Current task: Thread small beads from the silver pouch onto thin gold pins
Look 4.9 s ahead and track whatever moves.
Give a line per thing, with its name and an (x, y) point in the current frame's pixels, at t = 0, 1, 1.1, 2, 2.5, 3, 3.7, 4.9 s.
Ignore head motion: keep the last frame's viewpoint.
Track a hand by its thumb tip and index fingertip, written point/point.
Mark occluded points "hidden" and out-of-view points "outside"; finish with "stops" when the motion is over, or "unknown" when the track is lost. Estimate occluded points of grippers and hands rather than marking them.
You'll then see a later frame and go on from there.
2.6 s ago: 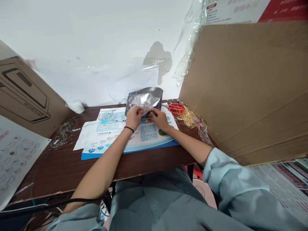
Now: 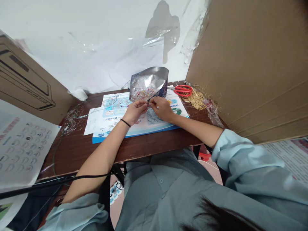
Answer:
thin clear beaded strand: (146, 105) (146, 105) (146, 105) (147, 104) (146, 104) (146, 105) (141, 107) (151, 110)
left hand: (151, 105)/(147, 104) (151, 103)/(148, 105) (151, 102)/(148, 105) (151, 103)/(148, 105) (151, 103)/(148, 105) (150, 102)/(148, 106) (137, 94)/(133, 99) (152, 123)/(145, 126)
right hand: (149, 103)/(149, 106) (148, 103)/(148, 105) (148, 103)/(148, 105) (150, 101)/(149, 104) (149, 102)/(148, 105) (148, 104)/(147, 105) (150, 101)/(151, 103) (159, 92)/(158, 94)

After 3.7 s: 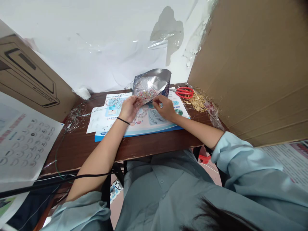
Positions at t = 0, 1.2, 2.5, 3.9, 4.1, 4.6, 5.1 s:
thin clear beaded strand: (143, 107) (154, 110) (143, 110) (144, 111) (144, 108) (140, 108) (137, 108)
left hand: (140, 94)/(137, 99) (155, 123)/(147, 126) (138, 101)/(141, 103) (132, 99)/(130, 90) (133, 98)/(139, 96) (138, 91)/(136, 89) (135, 75)/(134, 74)
right hand: (153, 102)/(153, 104) (162, 94)/(161, 95) (154, 104)/(153, 106) (160, 98)/(160, 103) (158, 98)/(159, 102) (156, 100)/(155, 104) (156, 100)/(154, 103)

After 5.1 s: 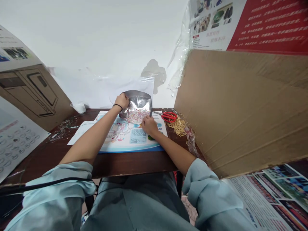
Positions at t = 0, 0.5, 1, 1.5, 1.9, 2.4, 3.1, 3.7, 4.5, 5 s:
thin clear beaded strand: (125, 127) (131, 126) (145, 119) (140, 123) (141, 119) stops
left hand: (128, 98)/(129, 98) (137, 111)/(140, 111) (143, 118)/(145, 119) (141, 114)/(142, 116) (139, 118)/(140, 117) (138, 122)/(140, 119) (138, 120)/(138, 119) stops

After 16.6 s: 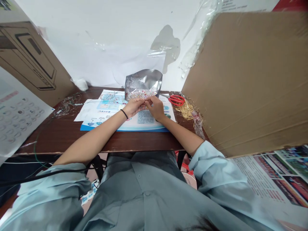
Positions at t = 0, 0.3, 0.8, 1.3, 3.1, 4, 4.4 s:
thin clear beaded strand: (145, 102) (145, 102) (138, 102) (135, 102) (127, 107) (144, 102) (140, 101)
left hand: (147, 100)/(145, 102) (147, 100)/(145, 103) (134, 90)/(133, 93) (131, 88)/(127, 89) (109, 83)/(103, 85) (142, 98)/(143, 102) (133, 102)/(137, 102)
right hand: (145, 101)/(145, 103) (145, 102)/(145, 103) (148, 100)/(148, 101) (153, 95)/(154, 98) (159, 100)/(157, 102) (144, 104)/(145, 101) (147, 102)/(147, 100)

